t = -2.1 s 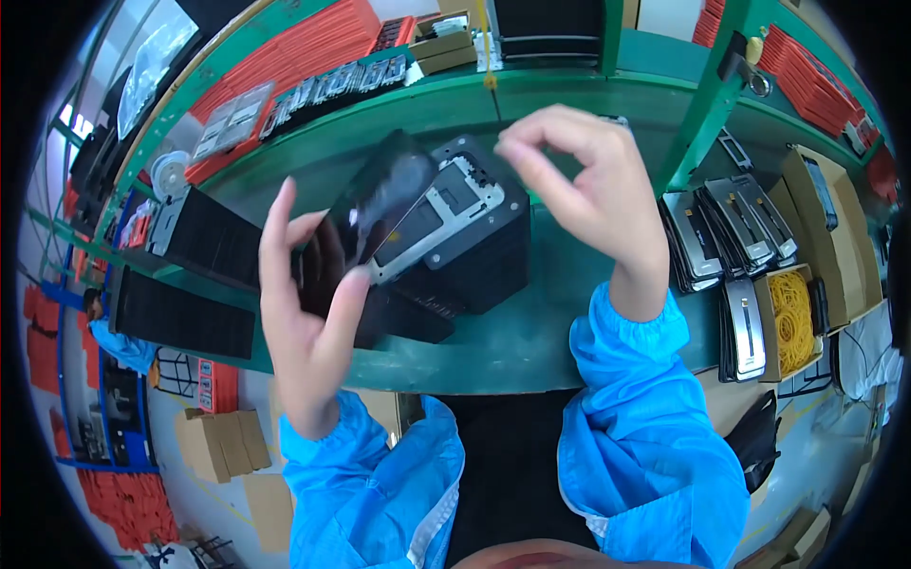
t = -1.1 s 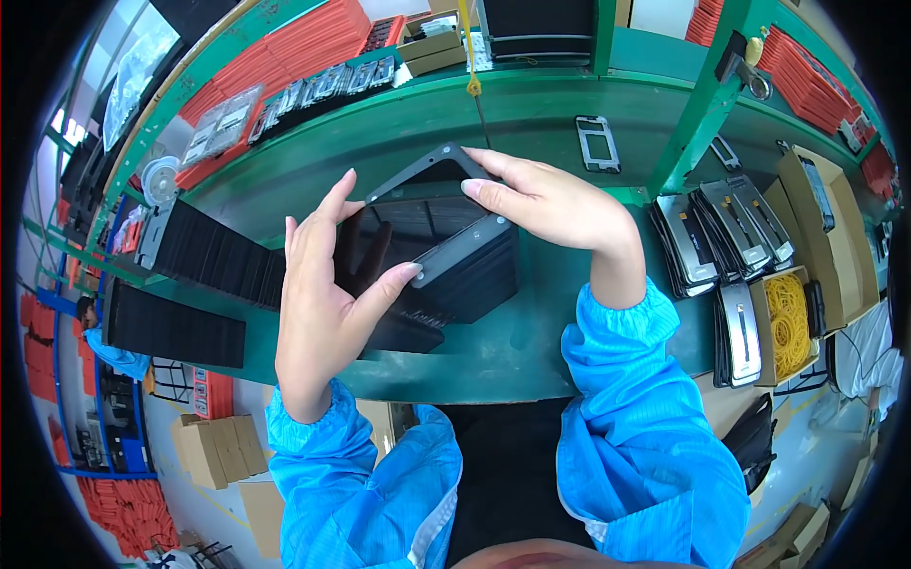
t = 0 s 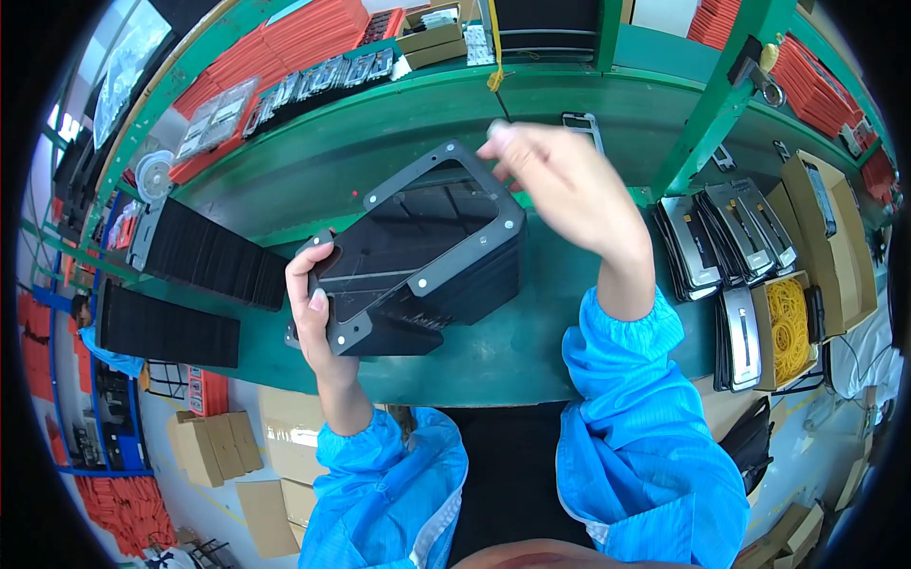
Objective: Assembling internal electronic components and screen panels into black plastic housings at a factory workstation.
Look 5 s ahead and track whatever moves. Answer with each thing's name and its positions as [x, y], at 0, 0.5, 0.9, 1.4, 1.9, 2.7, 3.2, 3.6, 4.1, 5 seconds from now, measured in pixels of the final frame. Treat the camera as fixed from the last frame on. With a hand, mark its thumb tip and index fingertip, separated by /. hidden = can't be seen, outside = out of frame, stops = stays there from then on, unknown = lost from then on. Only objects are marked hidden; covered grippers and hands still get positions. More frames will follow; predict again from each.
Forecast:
black glass screen panel: [406, 242] [406, 242] [406, 242] [406, 242] [402, 240] [295, 292] [300, 311] stops
black plastic housing tray: [408, 249] [408, 249] [408, 249] [408, 249] [411, 243] [303, 292] [305, 306] stops
silver metal phone frame: [582, 134] [582, 134] [582, 134] [582, 134] [582, 134] [582, 134] [582, 134] [524, 143] [517, 144] [608, 79]
thin metal tool on yellow rubber band: [503, 105] [472, 126] [349, 333] [393, 313] [414, 323] [427, 197] [535, 93] [492, 112] stops
left hand: [328, 295]/[326, 240] [329, 298]/[321, 247] [331, 298]/[353, 254] [393, 350]/[355, 255] [395, 340]/[352, 251] [316, 312]/[278, 296] [344, 339]/[286, 310] [396, 340]/[306, 233] [396, 335]/[309, 245] [404, 326]/[294, 241]
right hand: [493, 147]/[487, 108] [480, 121]/[473, 101] [467, 291]/[433, 304] [512, 338]/[451, 344] [488, 361]/[436, 357] [551, 157]/[521, 141] [545, 100]/[549, 86] [530, 149]/[529, 142] [528, 144]/[526, 135] [632, 95]/[642, 99]

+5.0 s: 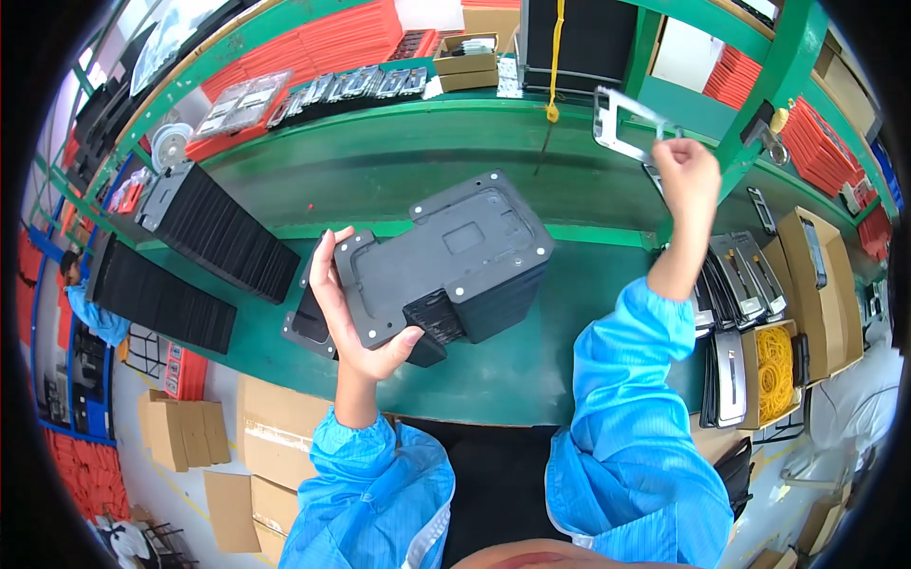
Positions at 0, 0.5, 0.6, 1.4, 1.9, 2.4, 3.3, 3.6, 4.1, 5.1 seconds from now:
black glass screen panel: hidden hidden hidden hidden hidden hidden [321, 364] [414, 255] [478, 220] [458, 246]
silver metal phone frame: [632, 127] [430, 245] [420, 256] [415, 262] [464, 250] [464, 250] [464, 250] [464, 250] [464, 250] hidden
left hand: [426, 330]/[324, 232] [433, 332]/[325, 229] [432, 333]/[326, 230] [420, 339]/[381, 280] [382, 373]/[379, 359] [531, 423]/[536, 414] [315, 444]/[359, 285] [400, 308]/[320, 190] [451, 269]/[418, 166] [416, 288]/[389, 193]
right hand: [652, 144]/[661, 149] [490, 225]/[504, 224] [481, 231]/[499, 234] [440, 252]/[480, 255] [630, 211]/[634, 206] [692, 346]/[699, 323] [536, 338]/[518, 317] [578, 188]/[562, 177] [527, 194]/[518, 182] [508, 223]/[500, 179]

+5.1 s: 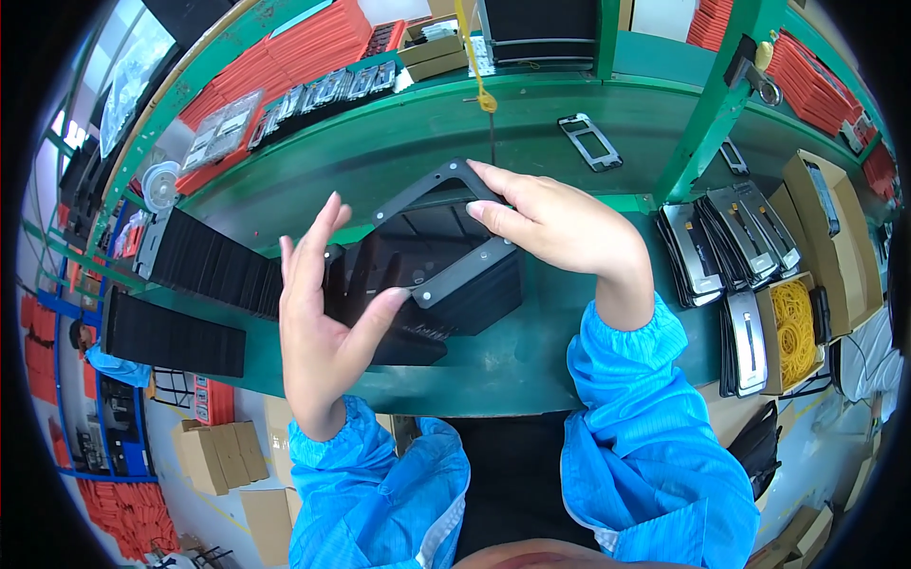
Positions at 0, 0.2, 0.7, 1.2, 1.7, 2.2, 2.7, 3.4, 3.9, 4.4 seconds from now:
black glass screen panel: [413, 249] [410, 249] [389, 265] [389, 265] [389, 265] [390, 261] [398, 255] [310, 302] stops
black plastic housing tray: [416, 253] [416, 253] [416, 253] [416, 253] [416, 253] [405, 259] [410, 256] [315, 303] stops
silver metal phone frame: [589, 142] [589, 142] [589, 142] [589, 142] [589, 142] [589, 142] [589, 142] [589, 142] [589, 142] [499, 169]
thin metal tool on yellow rubber band: [491, 131] [491, 131] [494, 125] [497, 119] [405, 326] [403, 359] [417, 334] [477, 134] [386, 120] [386, 120]
left hand: [386, 295]/[338, 207] [354, 317]/[334, 250] [369, 295]/[360, 253] [370, 292]/[369, 263] [380, 312]/[373, 272] [406, 347]/[365, 277] [397, 347]/[361, 272] [332, 341]/[294, 323] [373, 359]/[296, 274] [396, 353]/[325, 258]
right hand: [470, 211]/[460, 165] [475, 208]/[466, 164] [531, 126]/[532, 104] [501, 117]/[495, 86] [481, 332]/[457, 332] [486, 381]/[463, 383] [467, 345]/[441, 364] [534, 135]/[540, 90] [544, 116]/[535, 98] [500, 158]/[496, 152]

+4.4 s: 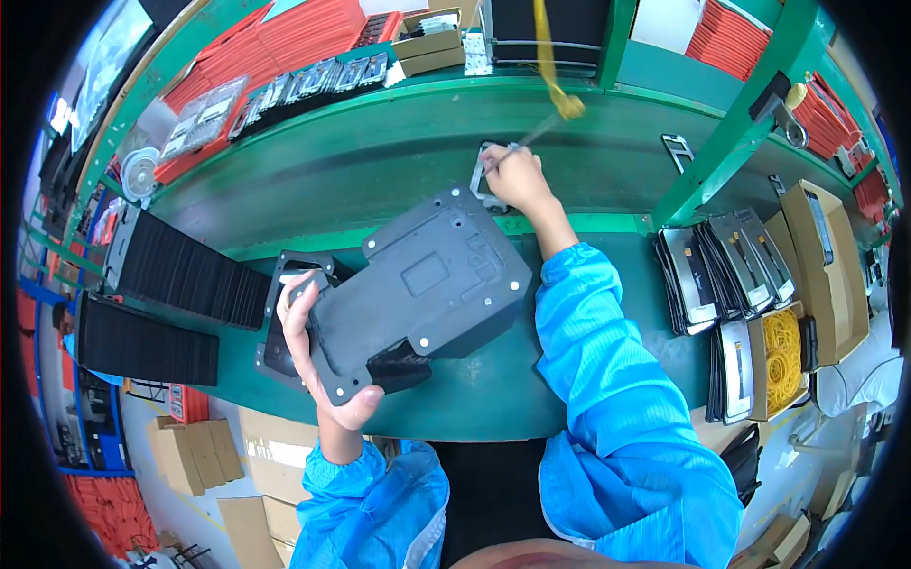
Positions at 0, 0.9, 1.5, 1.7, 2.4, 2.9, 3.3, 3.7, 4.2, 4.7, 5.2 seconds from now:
black glass screen panel: hidden hidden hidden hidden hidden hidden hidden hidden hidden [476, 396] [430, 396]
silver metal phone frame: [491, 178] [684, 72] [344, 322] [345, 327] [378, 300] [377, 300] [401, 290] stops
left hand: [383, 393]/[303, 278] [418, 373]/[284, 263] [423, 370]/[275, 265] [424, 368]/[276, 264] [420, 370]/[279, 265] [420, 371]/[276, 265] [423, 365]/[276, 267] [397, 376]/[269, 277] [410, 415]/[383, 378] [495, 480]/[481, 377] [338, 436]/[403, 379]
right hand: [494, 166]/[489, 160] [714, 130]/[705, 127] [419, 252]/[437, 243] [414, 246]/[435, 231] [443, 248]/[462, 235] [421, 261]/[437, 251] [479, 218]/[468, 211] [704, 188]/[694, 173] [685, 305]/[696, 287] [510, 460]/[505, 443] [482, 497]/[449, 492]

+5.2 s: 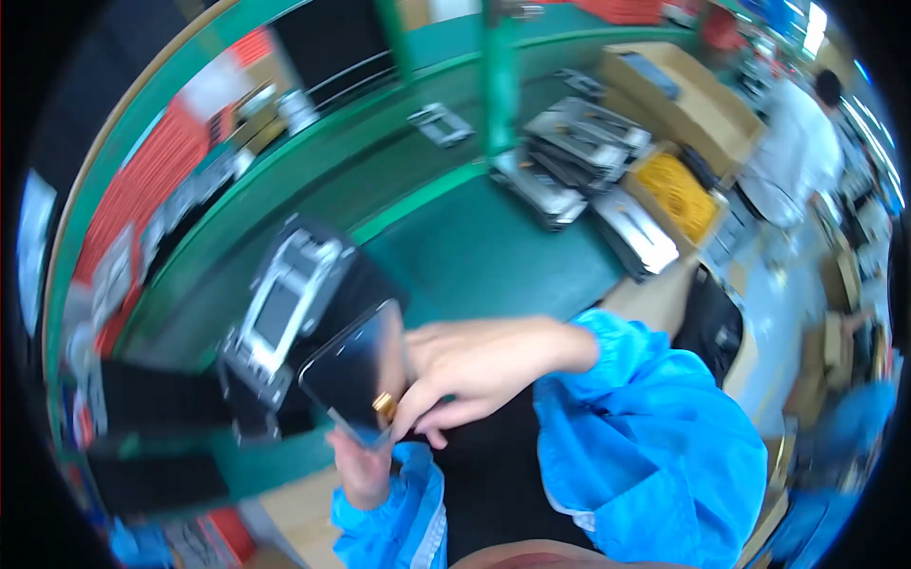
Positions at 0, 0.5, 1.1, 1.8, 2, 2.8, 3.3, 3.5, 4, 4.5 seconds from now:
black glass screen panel: [356, 373] [264, 299] [299, 276] [293, 294] [293, 299] [299, 298] [299, 298] [296, 297] [256, 290] [247, 383]
black plastic housing tray: [285, 310] [285, 310] [285, 310] [285, 310] [285, 310] [285, 310] [285, 310] [299, 302] [265, 297] [250, 385]
thin metal tool on yellow rubber band: [325, 165] [325, 165] [325, 165] [325, 165] [325, 165] [325, 165] [356, 357] [328, 367] [273, 315] [328, 156]
left hand: [308, 441]/[339, 377] [271, 344]/[211, 284] [310, 310]/[240, 244] [293, 331]/[223, 273] [271, 361]/[214, 313] [262, 373]/[253, 338] [264, 371]/[266, 341] [270, 374]/[266, 341] [256, 361]/[236, 337] [281, 421]/[240, 415]
right hand: [431, 430]/[401, 437] [354, 192]/[338, 180] [318, 227]/[344, 225] [313, 240]/[335, 236] [318, 238]/[338, 234] [315, 161]/[322, 132] [379, 369]/[369, 385] [372, 387]/[363, 398] [312, 319]/[325, 331] [332, 159]/[334, 157]

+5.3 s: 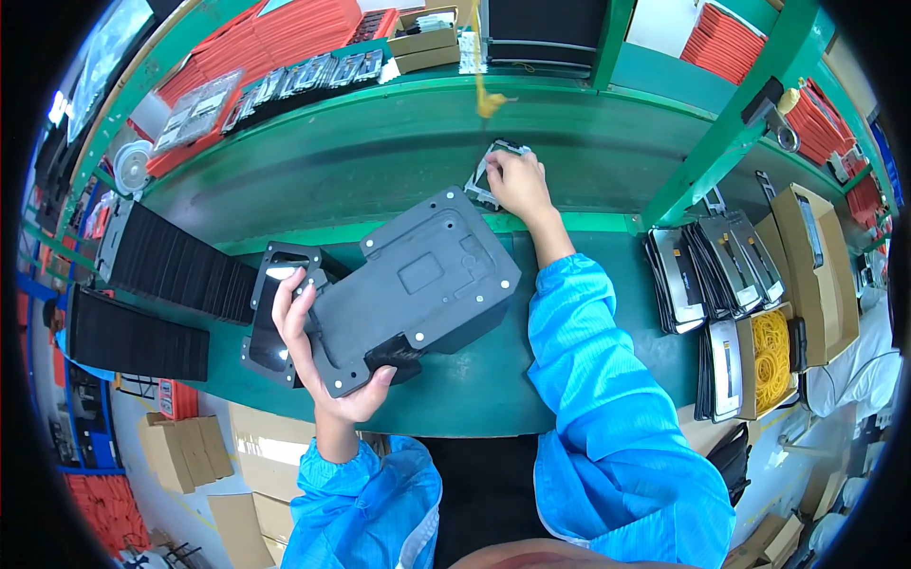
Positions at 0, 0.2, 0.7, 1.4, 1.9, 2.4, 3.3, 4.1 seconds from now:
black glass screen panel: hidden hidden hidden hidden hidden hidden [678, 279] [658, 290]
silver metal phone frame: [497, 174] [497, 172] [530, 157] [411, 244] [405, 271] [404, 278] stops
right hand: [489, 170]/[491, 164] [499, 168]/[502, 159] [555, 160]/[565, 162] [444, 225]/[461, 213] [427, 261]/[451, 253] [428, 264]/[450, 258] [674, 321]/[683, 295] [655, 331]/[660, 320]

